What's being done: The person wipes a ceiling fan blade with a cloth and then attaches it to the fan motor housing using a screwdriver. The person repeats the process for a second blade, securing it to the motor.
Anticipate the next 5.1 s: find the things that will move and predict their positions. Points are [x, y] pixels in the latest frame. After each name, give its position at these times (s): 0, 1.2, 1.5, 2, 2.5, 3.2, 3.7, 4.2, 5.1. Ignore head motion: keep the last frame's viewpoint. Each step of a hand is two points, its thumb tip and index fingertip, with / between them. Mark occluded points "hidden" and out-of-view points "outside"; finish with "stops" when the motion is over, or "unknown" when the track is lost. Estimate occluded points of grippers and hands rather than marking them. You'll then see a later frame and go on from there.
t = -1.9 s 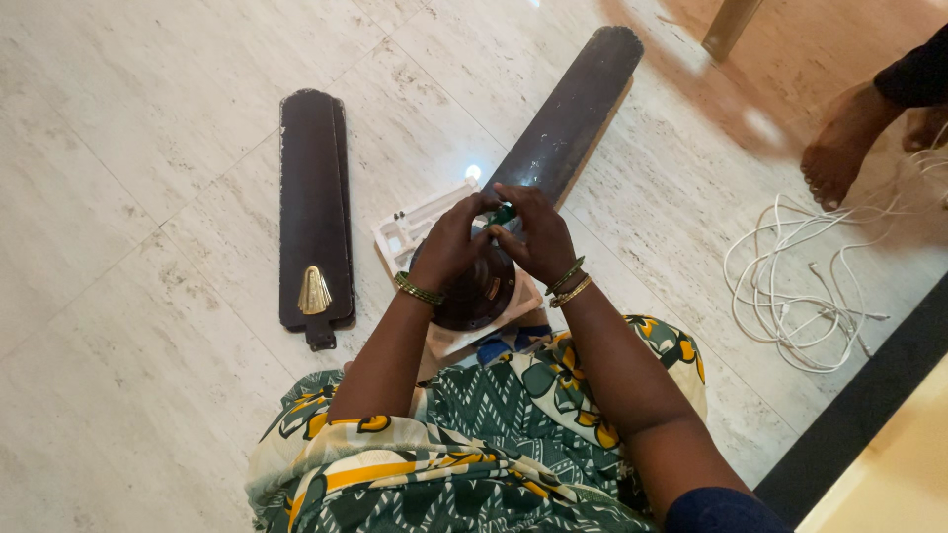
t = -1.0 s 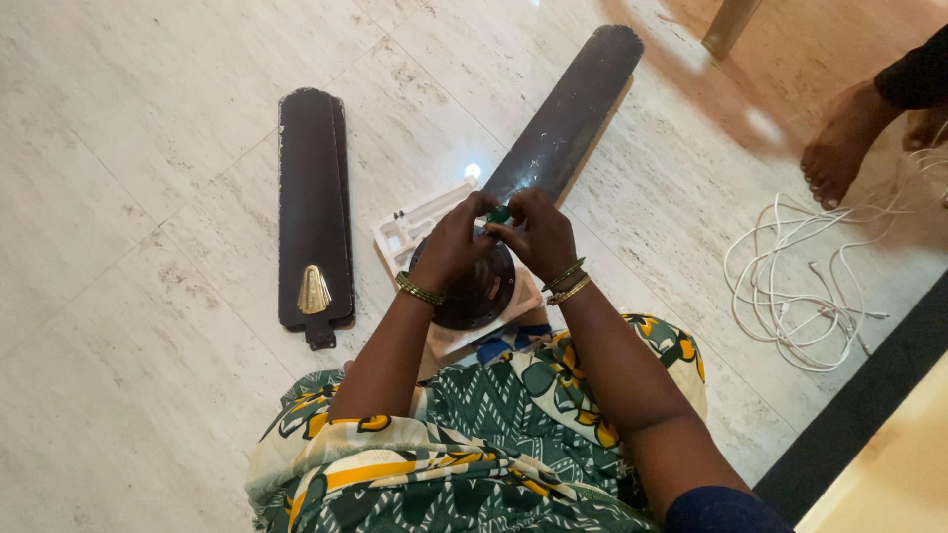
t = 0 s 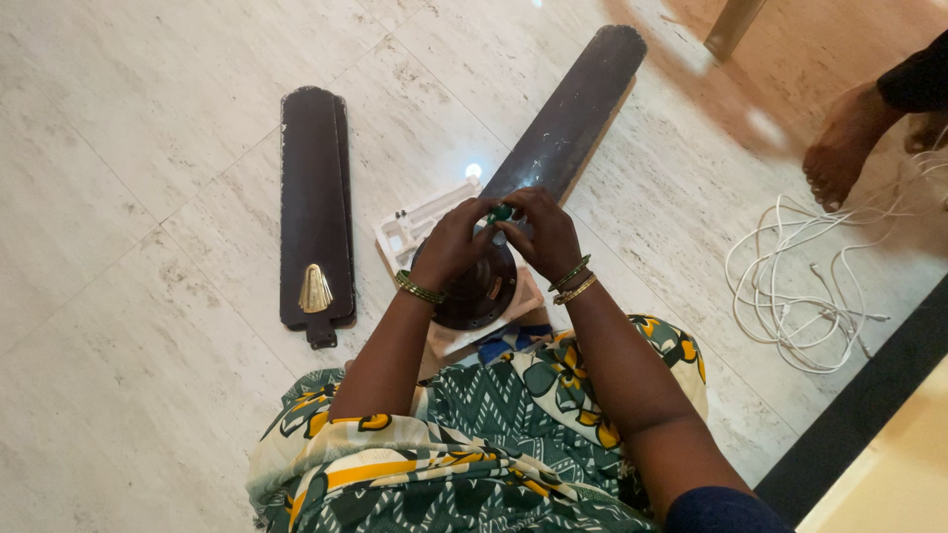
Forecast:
green-handled screwdriver: [498, 215] [551, 275] [544, 281] [540, 279] [544, 257] [545, 236] [548, 225] [549, 218] [537, 225]
fan motor with one attached blade: [471, 281] [470, 262] [471, 259] [469, 260] [471, 235] [468, 215] [469, 208] stops
white foam packing tray: [452, 265] [462, 258] [465, 255] [462, 255] [465, 231] [460, 211] stops
left hand: [497, 227]/[499, 204] [442, 312]/[437, 299] [454, 311]/[453, 302] [435, 307]/[450, 310] [440, 284]/[458, 287] [451, 273]/[448, 259] [462, 272]/[457, 259] [488, 290]/[490, 272] [432, 254]/[418, 239]
right hand: [497, 224]/[507, 198] [548, 286]/[548, 273] [540, 292]/[545, 271] [537, 291]/[541, 272] [537, 264]/[540, 238] [536, 240]/[542, 215] [539, 226]/[547, 202] [541, 220]/[546, 188] [527, 228]/[539, 196]

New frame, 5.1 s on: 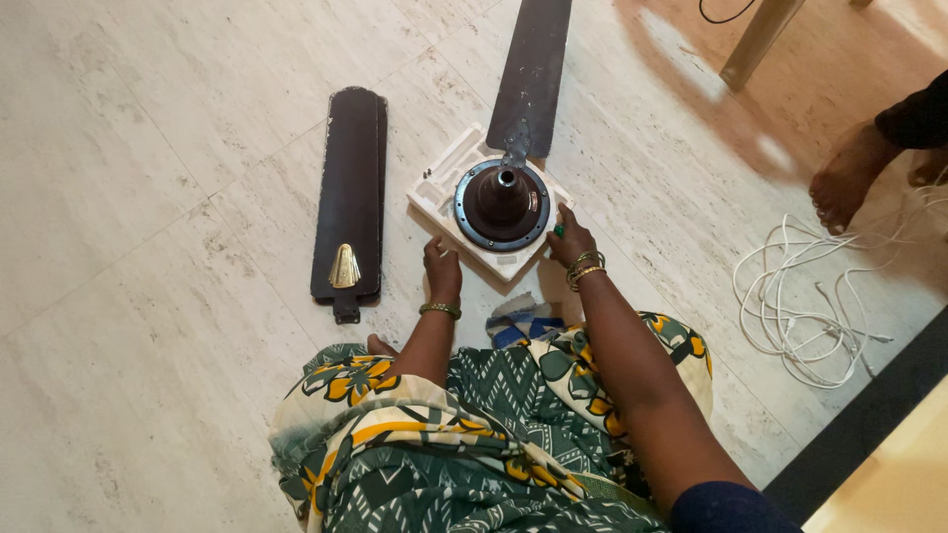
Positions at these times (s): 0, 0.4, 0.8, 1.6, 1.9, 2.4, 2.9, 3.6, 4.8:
green-handled screwdriver: [560, 231] [571, 222] [562, 225] [558, 228] [557, 235] [557, 248] [601, 275] [611, 297] [611, 297]
fan motor with one attached blade: [502, 203] [504, 199] [502, 200] [502, 203] [501, 210] [501, 219] [501, 233] stops
white foam packing tray: [490, 204] [494, 197] [493, 196] [490, 199] [488, 207] [488, 218] [481, 255] stops
blue and grey striped cloth: [523, 323] [523, 323] [523, 323] [523, 323] [523, 323] [523, 323] [523, 323] [514, 292] hidden
left hand: [452, 251]/[439, 236] [438, 225]/[427, 204] [443, 214]/[425, 194] [447, 218]/[435, 211] [447, 226]/[434, 219] [446, 238]/[436, 218] [452, 251]/[437, 237] [515, 324]/[506, 320] [526, 369]/[516, 368]
right hand: [548, 235]/[562, 205] [558, 225]/[562, 205] [558, 229]/[559, 203] [557, 238]/[559, 204] [555, 243]/[559, 210] [555, 254]/[561, 208] [565, 256]/[569, 235] [522, 307]/[538, 270] [528, 372]/[531, 366]

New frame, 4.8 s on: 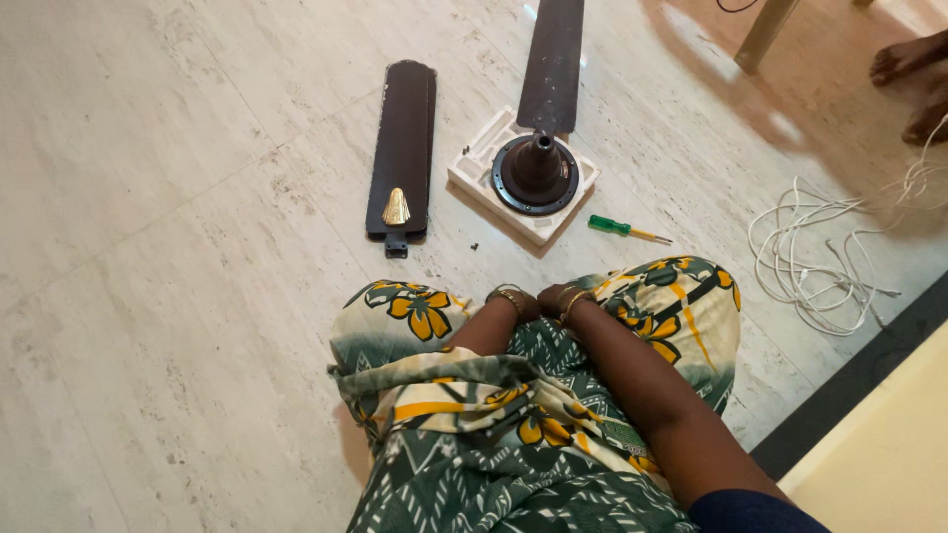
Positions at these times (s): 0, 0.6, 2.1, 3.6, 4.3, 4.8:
blue and grey striped cloth: hidden [583, 252] [570, 242] [607, 207] [532, 188] [499, 231]
brown fan blade with gold ornament: [403, 151] [403, 151] [396, 137] [483, 109] [560, 173] [561, 166]
left hand: [540, 310]/[530, 313] [361, 221]/[348, 235] [366, 217]/[369, 226] [413, 207]/[426, 201] [467, 221]/[481, 229] [452, 215]/[478, 225]
right hand: [541, 315]/[544, 313] [605, 252]/[598, 255] [592, 242]/[586, 235] [617, 211]/[626, 190] [540, 223]/[548, 181] [461, 303]/[459, 250]

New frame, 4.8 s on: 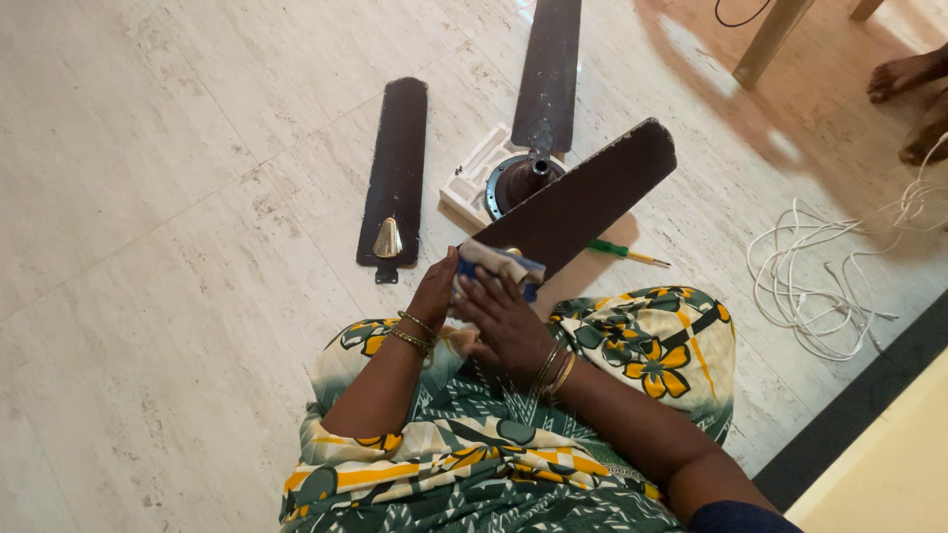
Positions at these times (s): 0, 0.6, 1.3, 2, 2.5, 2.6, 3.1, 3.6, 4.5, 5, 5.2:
blue and grey striped cloth: [501, 272] [612, 209] [503, 292] [578, 210] [694, 156] [704, 157] [601, 229] [514, 291] [644, 264] [626, 255] [626, 256]
brown fan blade with gold ornament: [567, 210] [573, 227] [570, 189] [581, 216] [578, 239] [578, 240] [574, 217] [579, 189] [602, 262] [590, 270] [591, 271]
left hand: [451, 250]/[478, 259] [457, 254]/[481, 272] [440, 247]/[473, 253] [460, 262]/[476, 274] [460, 265]/[474, 284] [462, 266]/[476, 283] [455, 258]/[473, 272] [440, 248]/[470, 257] [449, 253]/[487, 261] [446, 273]/[489, 276] [452, 281]/[482, 272]
right hand: [461, 346]/[458, 291] [576, 233]/[600, 195] [467, 359]/[467, 304] [536, 251]/[559, 198] [654, 168]/[685, 133] [673, 161]/[701, 132] [564, 258]/[590, 220] [500, 332]/[492, 299] [642, 258]/[642, 248] [634, 253]/[623, 236] [632, 249]/[620, 231]

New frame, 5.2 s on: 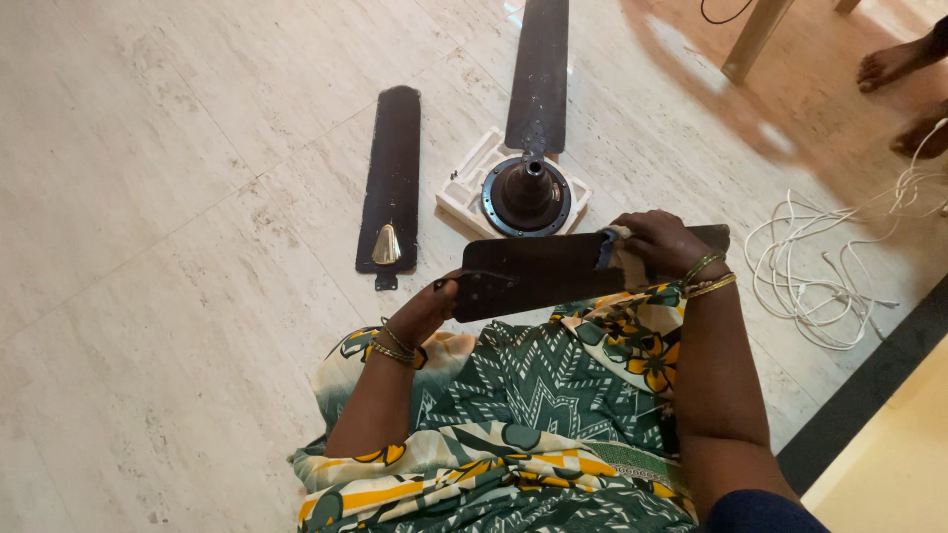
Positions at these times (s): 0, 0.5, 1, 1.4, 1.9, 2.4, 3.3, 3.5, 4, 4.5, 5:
blue and grey striped cloth: [619, 252] [607, 200] [479, 291] [501, 246] [489, 266] [488, 281] [637, 206] [682, 209] [660, 214] [514, 238] [477, 268]
brown fan blade with gold ornament: [585, 268] [583, 238] [585, 213] [587, 231] [590, 243] [581, 229] [570, 233] [566, 236] [564, 238] [568, 231] [579, 235]
left hand: [447, 282]/[477, 273] [445, 269]/[476, 261] [429, 256]/[477, 260] [438, 259]/[487, 256] [426, 257]/[476, 252] [425, 259]/[477, 258] [398, 256]/[449, 244] [401, 257]/[454, 248] stops
right hand: [625, 245]/[612, 227] [589, 219]/[604, 177] [448, 353]/[449, 295] [467, 285]/[468, 237] [455, 305]/[445, 264] [464, 323]/[451, 284] [607, 210]/[625, 173] [658, 201]/[680, 173] [635, 212]/[659, 182] [477, 269]/[489, 220] [444, 314]/[436, 268]

